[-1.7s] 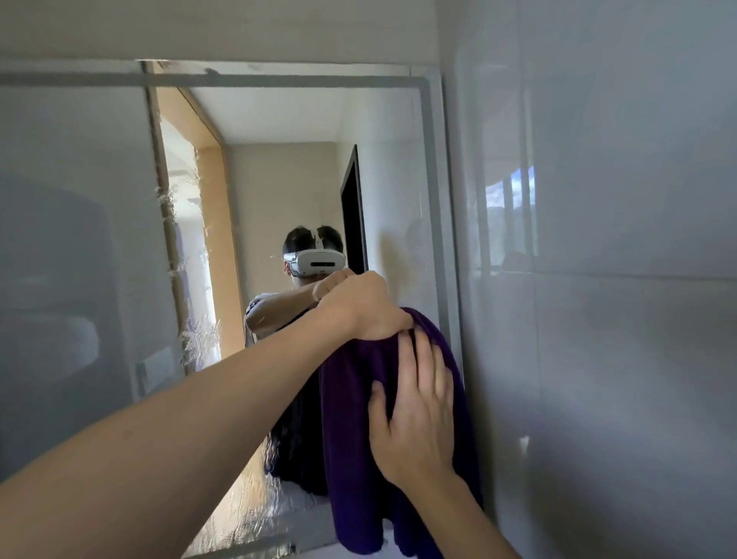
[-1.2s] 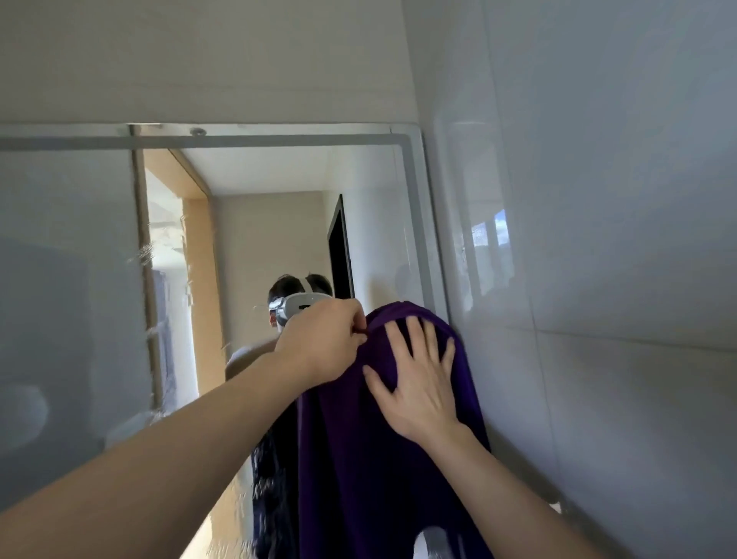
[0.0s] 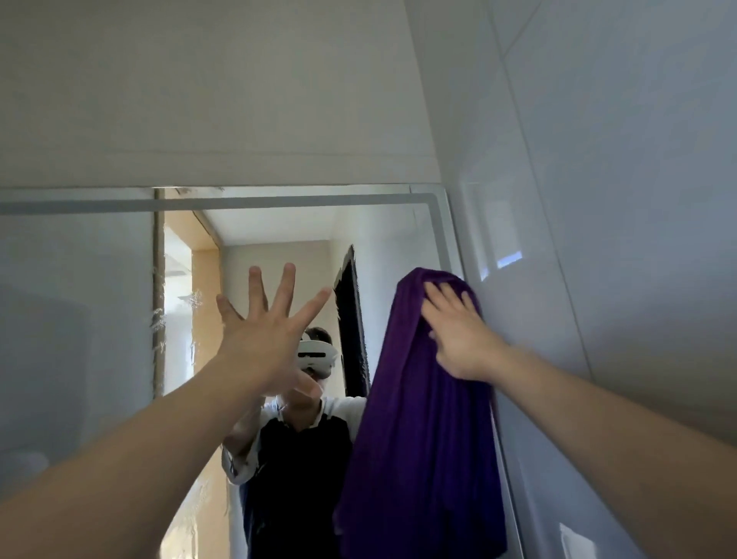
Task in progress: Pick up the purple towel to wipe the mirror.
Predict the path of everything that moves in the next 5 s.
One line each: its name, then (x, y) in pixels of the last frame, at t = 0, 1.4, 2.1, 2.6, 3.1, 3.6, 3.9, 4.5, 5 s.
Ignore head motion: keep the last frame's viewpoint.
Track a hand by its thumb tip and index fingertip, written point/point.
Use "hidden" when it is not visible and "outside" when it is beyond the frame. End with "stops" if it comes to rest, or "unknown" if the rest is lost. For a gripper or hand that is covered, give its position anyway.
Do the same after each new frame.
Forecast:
purple towel: (428, 415) (380, 397) (398, 551) outside outside outside outside outside outside
left hand: (327, 390)/(325, 282) (281, 409)/(294, 288) (286, 536)/(304, 393) outside/(308, 421) outside/(313, 419) outside/(316, 422) outside/(327, 465) outside outside/(321, 550)
right hand: (438, 335)/(414, 284) (331, 312)/(323, 272) (399, 488)/(402, 455) (364, 529)/(362, 482) (346, 536)/(355, 495) outside/(467, 541) outside outside outside

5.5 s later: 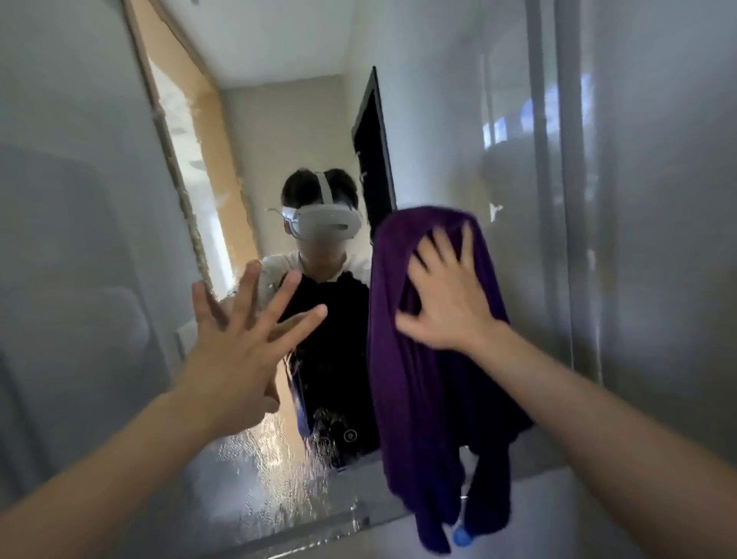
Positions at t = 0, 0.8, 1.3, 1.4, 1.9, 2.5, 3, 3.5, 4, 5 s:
purple towel: (440, 375) (438, 334) (397, 266) (407, 273) (393, 214) (472, 156) (328, 189) (380, 139) (412, 183) (320, 284)
left hand: (255, 428)/(309, 311) (292, 371)/(289, 238) (292, 236)/(245, 81) (290, 242)/(245, 91) (289, 237)/(245, 86) (243, 196)/(204, 6) (239, 194)/(201, 15) (231, 191)/(192, 27) (232, 202)/(182, 53) (162, 308)/(124, 187)
right hand: (395, 310)/(400, 252) (390, 304)/(377, 242) (344, 235)/(315, 177) (372, 253)/(333, 201) (304, 132)/(300, 76) (386, 15)/outside (252, 71)/(229, 7) outside (366, 39)/(351, 3) (220, 200)/(210, 166)

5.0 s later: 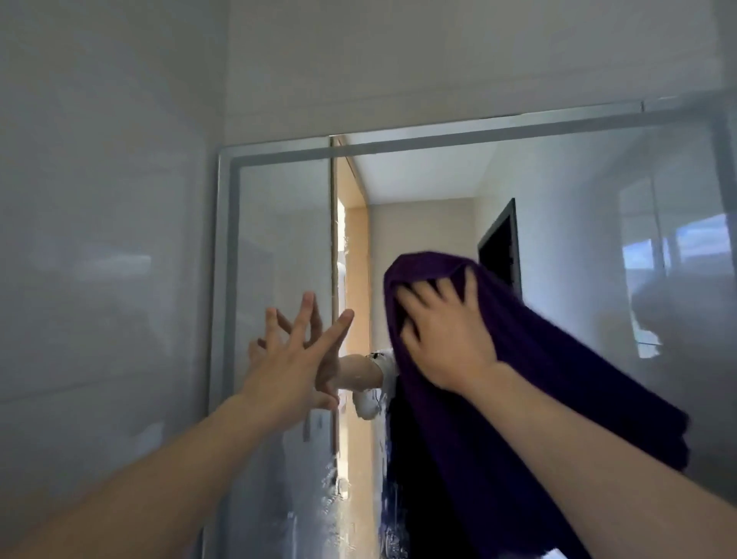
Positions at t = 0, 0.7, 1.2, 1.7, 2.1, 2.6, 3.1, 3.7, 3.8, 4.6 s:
purple towel: (484, 415) (486, 351) (492, 348) (405, 340) (434, 295) (427, 299) (349, 294) (335, 291) (339, 305) (333, 319)
left hand: (344, 402)/(349, 306) (347, 318)/(337, 209) (321, 314)/(328, 215) (316, 313)/(320, 217) (321, 308)/(291, 216) (287, 332)/(265, 229) (282, 329)/(263, 237) (272, 317)/(265, 238) (272, 315)/(265, 236) (365, 298)/(341, 227)
right hand: (409, 323)/(402, 294) (424, 232)/(426, 194) (451, 267)/(440, 237) (366, 260)/(349, 232) (370, 179)/(372, 143) (407, 217)/(406, 191) (289, 220)/(282, 194) (282, 201)/(277, 175) (285, 221)/(280, 194) (328, 185)/(325, 205)

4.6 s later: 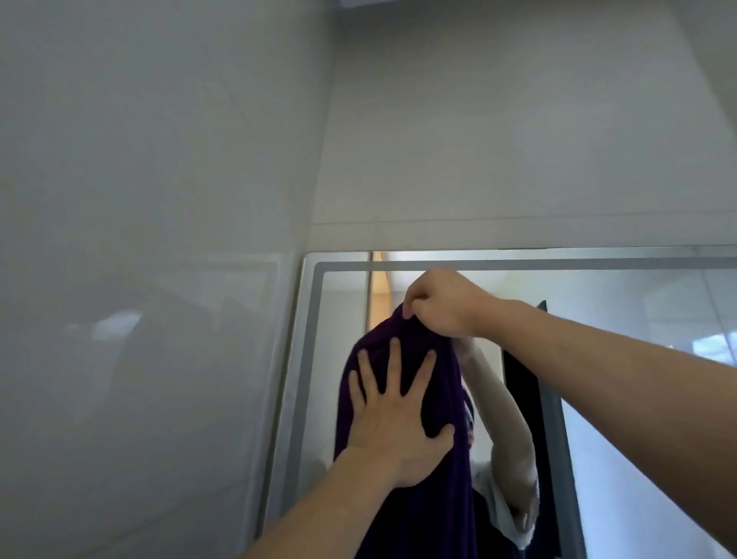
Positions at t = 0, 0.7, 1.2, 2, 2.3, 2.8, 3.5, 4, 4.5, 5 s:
purple towel: (420, 444) (404, 435) (378, 416) (336, 480) outside outside outside outside outside outside
left hand: (453, 421)/(431, 343) (448, 368)/(428, 304) (416, 350)/(422, 284) (376, 392)/(362, 331) (360, 468)/(348, 399) (365, 535)/(328, 477) (474, 514)/(473, 437) outside/(550, 507) outside outside
right hand: (420, 302)/(413, 319) (455, 340)/(451, 321) (442, 348)/(444, 316) (439, 359)/(440, 319) (436, 408)/(433, 353) (442, 414)/(436, 357) (544, 422)/(523, 366) (608, 437)/(590, 377) (616, 448)/(599, 387) outside/(692, 497)

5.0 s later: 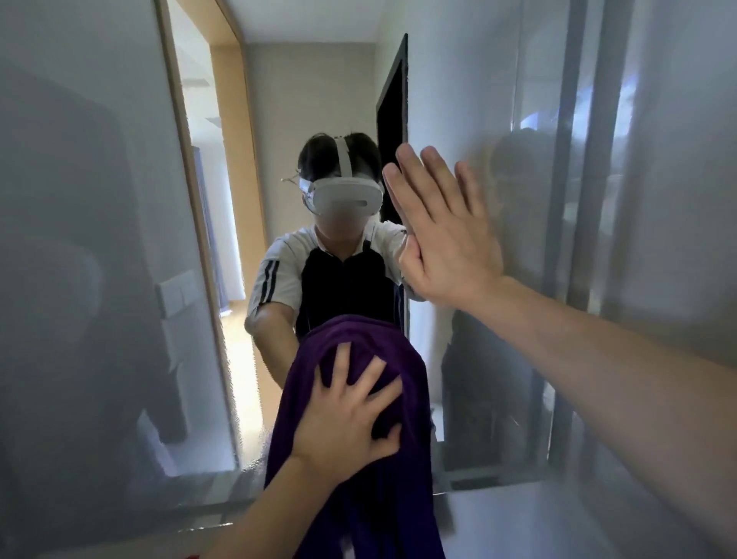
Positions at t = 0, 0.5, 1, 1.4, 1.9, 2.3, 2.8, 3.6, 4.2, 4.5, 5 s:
purple towel: (363, 444) (396, 470) (277, 522) (230, 540) (156, 539) (133, 534) (87, 547) (74, 482) (90, 420) (14, 313) outside
left hand: (392, 428)/(388, 379) (427, 465)/(419, 416) (297, 497)/(294, 445) (252, 498)/(211, 470) (161, 475)/(101, 459) (119, 492)/(74, 460) (103, 511)/(40, 489) (90, 413)/(40, 352) (108, 353)/(66, 291) (43, 270)/outside (36, 265)/outside
right hand: (415, 232)/(401, 162) (420, 249)/(406, 181) (422, 253)/(410, 179) (362, 337)/(322, 284) (320, 378)/(278, 327) (229, 418)/(182, 374) (229, 423)/(189, 379) (239, 429)/(196, 384) (200, 292)/(170, 251) (159, 247)/(126, 185) (166, 179)/(139, 113)

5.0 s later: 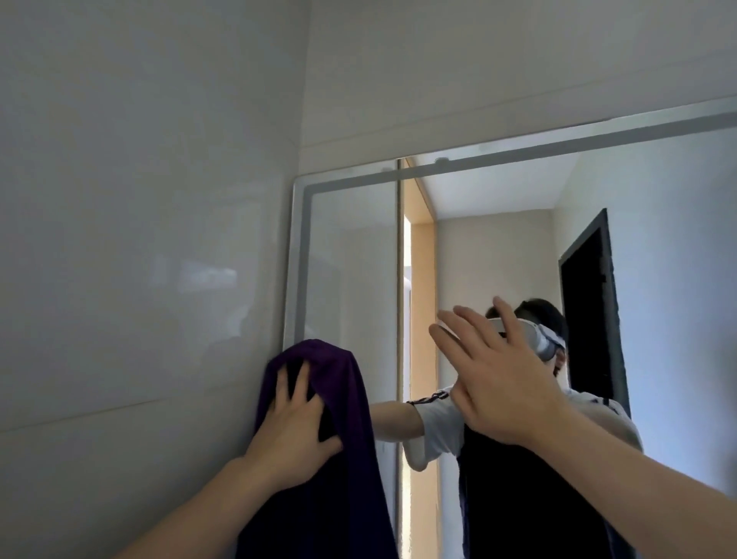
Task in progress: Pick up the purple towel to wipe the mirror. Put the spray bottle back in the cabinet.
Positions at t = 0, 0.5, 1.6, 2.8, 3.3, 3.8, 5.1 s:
purple towel: (320, 467) (338, 433) outside hidden hidden hidden hidden
left hand: (352, 431)/(335, 361) (388, 372)/(371, 312) outside/(553, 501) outside unknown
right hand: (458, 382)/(443, 331) (446, 382)/(440, 334) outside unknown

